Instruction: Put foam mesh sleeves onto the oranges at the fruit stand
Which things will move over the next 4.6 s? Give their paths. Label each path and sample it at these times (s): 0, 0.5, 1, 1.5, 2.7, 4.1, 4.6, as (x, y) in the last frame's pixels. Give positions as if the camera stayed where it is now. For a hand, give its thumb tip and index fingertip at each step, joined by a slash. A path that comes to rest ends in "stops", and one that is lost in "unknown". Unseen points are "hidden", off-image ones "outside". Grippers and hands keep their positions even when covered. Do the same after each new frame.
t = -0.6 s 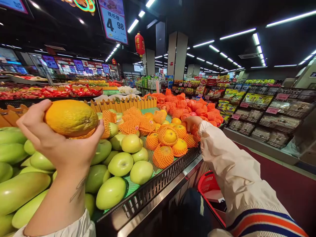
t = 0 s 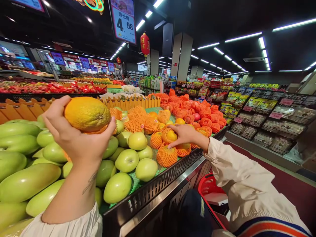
large yellowish orange: (87, 114) (97, 114) (122, 121) (118, 121) hidden (112, 122) (118, 125)
orange in mesh sleeve: (169, 136) (178, 110) (173, 116) (162, 115) hidden hidden hidden
orange foam mesh sleeve: hidden hidden hidden (153, 85) (134, 123) (132, 122) (131, 121)
left hand: (113, 125)/(66, 96) (118, 122)/(79, 97) (131, 128)/(118, 105) (132, 126)/(110, 115) unknown
right hand: (169, 145)/(168, 127) (178, 104)/(181, 106) (170, 115)/(174, 112) (154, 83)/(158, 68) (127, 118)/(123, 110) (132, 117)/(128, 117) unknown

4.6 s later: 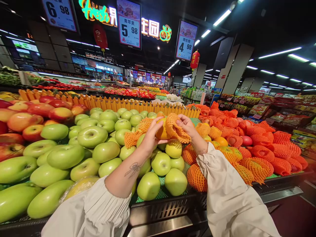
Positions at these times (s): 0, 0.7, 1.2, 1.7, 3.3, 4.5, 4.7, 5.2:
large yellowish orange: (163, 129) (160, 127) (165, 126) (170, 124) (168, 127) (167, 126) (168, 129) (169, 129)
orange foam mesh sleeve: (175, 128) (174, 126) (178, 131) (176, 135) (168, 125) stops
left hand: (165, 123)/(165, 118) (168, 127)/(162, 121) (172, 132)/(164, 117) (172, 135)/(168, 130) (172, 125)/(166, 122) (174, 132)/(162, 119) (175, 135)/(161, 119) (176, 137)/(159, 116)

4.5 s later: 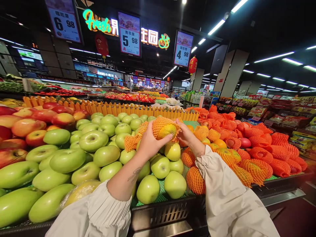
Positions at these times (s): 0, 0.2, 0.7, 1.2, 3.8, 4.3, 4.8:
large yellowish orange: (165, 130) (167, 132) (168, 132) (164, 129) hidden (203, 131) hidden
left hand: (172, 135)/(160, 122) (174, 138)/(160, 122) (174, 139)/(158, 120) (171, 133)/(156, 121) (160, 120)/(167, 130) stops
right hand: (173, 122)/(170, 124) (174, 123)/(173, 123) (174, 120)/(175, 119) (162, 145)/(163, 120) unknown

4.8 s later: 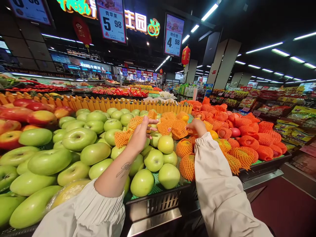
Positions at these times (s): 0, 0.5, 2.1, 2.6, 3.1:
small bright orange: hidden (185, 105) (153, 122) (152, 121) (160, 127)
orange foam mesh sleeve: (169, 118) (169, 118) (170, 119) (173, 119) (176, 124)
left hand: (150, 114)/(159, 125) (158, 120)/(159, 124) (161, 131)/(150, 115) (161, 130)/(148, 114) (168, 137)/(160, 117)

